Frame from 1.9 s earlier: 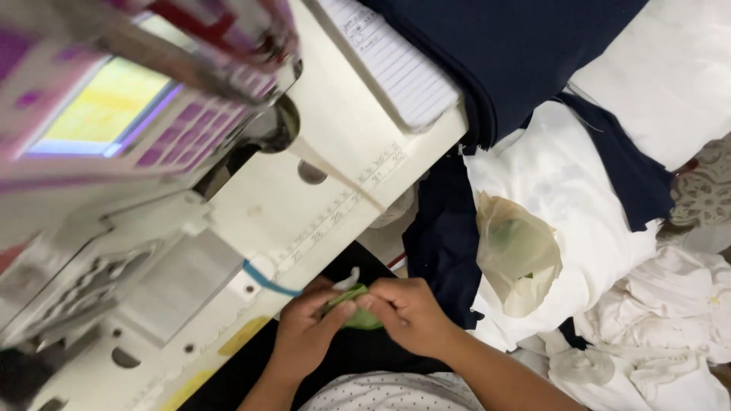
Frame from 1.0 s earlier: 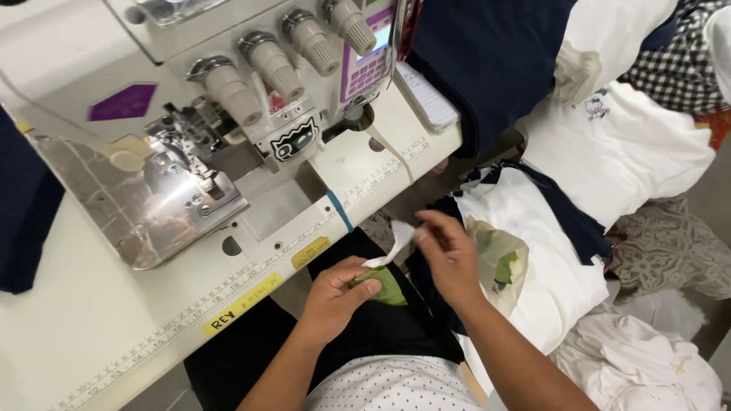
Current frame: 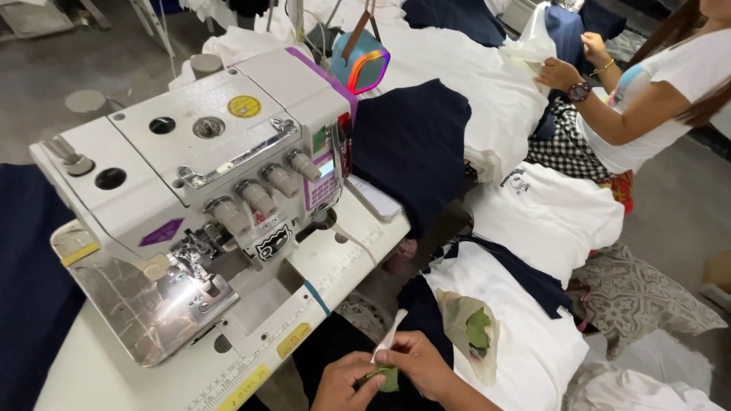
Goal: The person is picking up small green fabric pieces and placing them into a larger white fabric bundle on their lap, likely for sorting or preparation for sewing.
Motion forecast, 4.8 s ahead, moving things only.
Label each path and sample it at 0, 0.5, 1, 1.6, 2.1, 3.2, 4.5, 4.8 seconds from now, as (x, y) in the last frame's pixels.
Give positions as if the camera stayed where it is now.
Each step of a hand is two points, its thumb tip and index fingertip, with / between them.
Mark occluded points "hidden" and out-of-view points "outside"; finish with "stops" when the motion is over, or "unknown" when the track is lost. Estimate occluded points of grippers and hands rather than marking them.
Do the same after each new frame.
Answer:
folded green leaf: (385, 378) (377, 373) (375, 373) (358, 357) (354, 349) (359, 349) (374, 343) (376, 339)
small white plastic packet: (389, 336) (380, 331) (384, 330) (389, 332) (372, 346) (385, 342) (392, 335) (392, 333)
left hand: (384, 374)/(389, 371) (373, 366)/(376, 371) (373, 366)/(378, 370) (355, 352)/(357, 352) (360, 345)/(360, 351) (360, 344)/(361, 342) (366, 341)/(373, 332) (366, 335)/(371, 324)
right hand: (376, 352)/(374, 355) (395, 319)/(389, 307) (378, 324)/(387, 334) (387, 327)/(384, 325) (374, 340)/(376, 350) (400, 344)/(394, 332) (392, 333)/(391, 331) (391, 331)/(392, 330)

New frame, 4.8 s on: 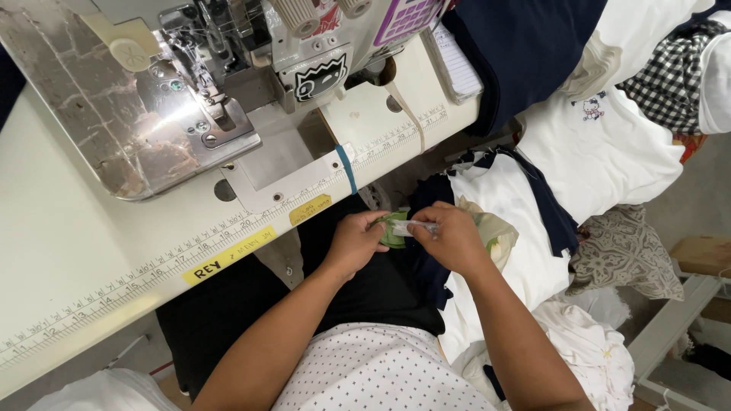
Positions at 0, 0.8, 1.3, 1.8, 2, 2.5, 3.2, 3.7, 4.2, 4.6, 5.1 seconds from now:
folded green leaf: (392, 229) (386, 195) (383, 195) (383, 195) (387, 195) (397, 184) (401, 182) (394, 183) (406, 182) stops
small white plastic packet: (411, 228) (407, 184) (407, 182) (402, 188) (403, 189) (408, 192) (413, 190) (410, 191) (421, 191) (420, 194) (412, 191)
left hand: (383, 223)/(390, 212) (392, 186)/(373, 174) (380, 195)/(372, 180) (386, 190)/(378, 177) (381, 173)/(376, 170) (390, 177)/(384, 166) (393, 176)/(391, 163) (389, 178)/(388, 174) (399, 186)/(398, 167) (395, 182)/(400, 168) (392, 187)/(400, 172)
right hand: (411, 226)/(411, 225) (404, 180)/(406, 178) (405, 179)/(404, 177) (403, 186)/(402, 185) (405, 186)/(405, 187) (413, 192)/(413, 191) (416, 193)/(416, 191) (416, 193)/(407, 197) (424, 199)/(424, 191) (425, 195)/(425, 193) (414, 190)/(411, 191)

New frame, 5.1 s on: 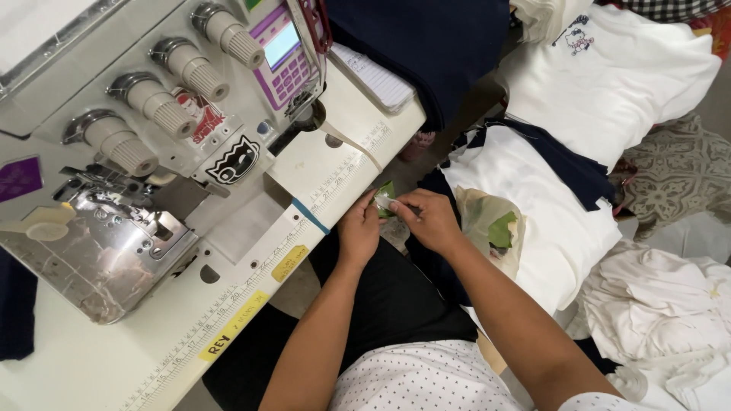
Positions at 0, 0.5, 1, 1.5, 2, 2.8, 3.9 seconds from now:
folded green leaf: (384, 200) (377, 203) (378, 207) (384, 208) (395, 216) (401, 222) (399, 220)
small white plastic packet: (392, 203) (391, 204) (398, 209) (410, 204) (413, 211) stops
left hand: (373, 206)/(377, 188) (364, 203)/(363, 188) (374, 207)/(375, 193) (374, 205)/(376, 194) (387, 210)/(390, 198) stops
right hand: (393, 203)/(391, 204) (396, 205)/(393, 206) (391, 208)/(392, 205) (405, 207)/(404, 203) (411, 209)/(407, 209) (411, 211)/(409, 210) (406, 209)/(401, 209)

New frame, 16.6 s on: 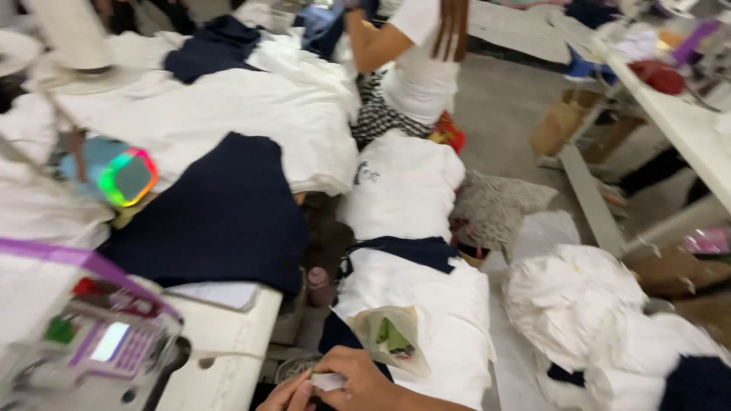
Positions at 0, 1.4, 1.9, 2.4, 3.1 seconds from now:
small white plastic packet: (328, 381) hidden hidden hidden (347, 346)
left hand: (307, 382)/(312, 369) (348, 376)/(348, 362) (342, 383)/(339, 377) (333, 381)/(311, 400) (334, 377)/(338, 363)
right hand: (314, 384)/(308, 373) outside unknown

